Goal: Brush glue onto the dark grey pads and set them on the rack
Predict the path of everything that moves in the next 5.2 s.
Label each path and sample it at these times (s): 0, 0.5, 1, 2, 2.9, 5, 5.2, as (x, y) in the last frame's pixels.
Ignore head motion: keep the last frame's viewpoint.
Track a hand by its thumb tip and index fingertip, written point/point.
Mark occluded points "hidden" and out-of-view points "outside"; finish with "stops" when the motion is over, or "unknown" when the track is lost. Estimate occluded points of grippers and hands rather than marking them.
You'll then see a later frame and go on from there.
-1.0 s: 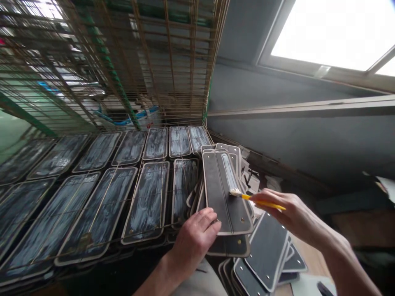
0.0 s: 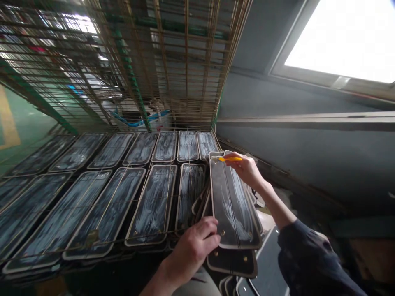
yellow-handled glue brush: (230, 160) (238, 207) (250, 181) (244, 162) (287, 255) hidden hidden
dark grey pad with light border: (233, 201) (231, 199) (233, 201) (233, 202) (233, 203) (50, 144) (52, 148)
left hand: (217, 240)/(219, 244) (214, 239)/(217, 243) (216, 242)/(220, 246) (216, 243)/(220, 245) (216, 243)/(221, 245) (3, 141)/(8, 144) (2, 150)/(4, 152)
right hand: (228, 161)/(224, 158) (241, 211)/(237, 211) (255, 184)/(249, 182) (243, 163)/(238, 160) (286, 258)/(278, 255) unknown

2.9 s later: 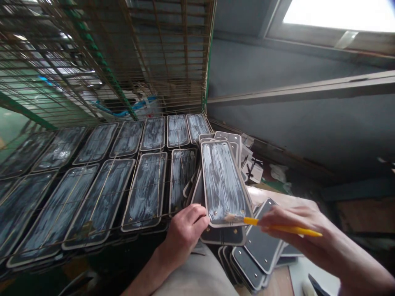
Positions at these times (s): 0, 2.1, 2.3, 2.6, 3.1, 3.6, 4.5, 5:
yellow-handled glue brush: (269, 225) hidden hidden hidden (239, 176) (243, 160) (238, 154) (238, 198)
dark grey pad with light border: (224, 182) (27, 143) (33, 148) (41, 139) stops
dark grey pad with light border: hidden hidden hidden hidden (209, 177) (216, 179) (216, 181) (215, 183)
left hand: (205, 220)/(210, 222) outside outside outside (73, 189)/(80, 187) (191, 208)/(185, 217) (195, 209)/(188, 215) (191, 207)/(187, 220)

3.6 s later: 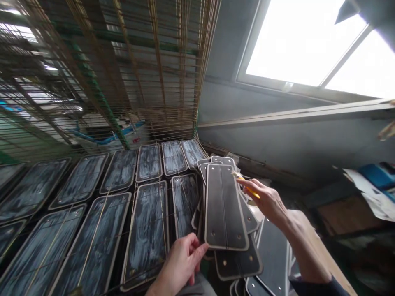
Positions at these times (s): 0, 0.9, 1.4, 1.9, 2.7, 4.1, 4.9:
yellow-handled glue brush: (246, 186) (241, 180) (252, 223) (245, 219) (238, 206) (234, 186) (261, 208)
left hand: (207, 242)/(200, 254) (211, 242)/(203, 252) (207, 241)/(205, 257) (209, 244)/(205, 259) (207, 238)/(205, 248) (206, 238)/(205, 244) (208, 235)/(205, 241)
right hand: (247, 191)/(240, 183) (241, 185)/(237, 181) (253, 230)/(247, 225) (250, 216)/(244, 218) (239, 202)/(234, 202) (236, 192)/(231, 187) (265, 215)/(259, 211)

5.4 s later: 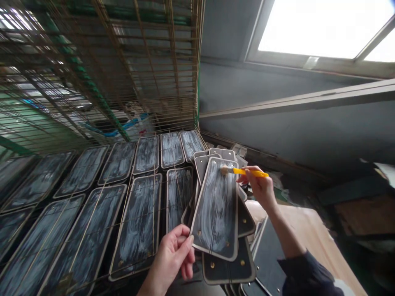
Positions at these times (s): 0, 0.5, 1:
yellow-handled glue brush: (244, 172) (236, 165) (257, 225)
right hand: (247, 173)/(242, 173) (238, 169)/(234, 165) (260, 233)/(253, 228)

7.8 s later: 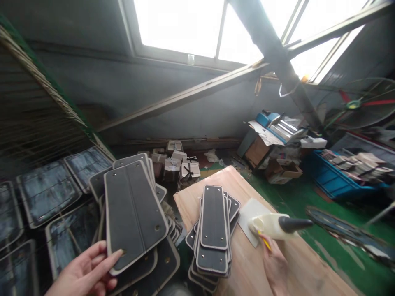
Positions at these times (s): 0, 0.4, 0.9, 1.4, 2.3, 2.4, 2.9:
yellow-handled glue brush: (263, 238) (212, 194) (126, 168) (129, 210) (106, 167) (96, 172) (92, 180)
dark grey pad with light border: hidden (121, 216) (119, 219) (115, 218) (112, 219) stops
right hand: (263, 239)/(260, 233) (212, 203)/(214, 191) (123, 172)/(123, 169) (125, 215)/(130, 211) (102, 170)/(105, 167) (97, 175)/(99, 173) (92, 184)/(93, 182)

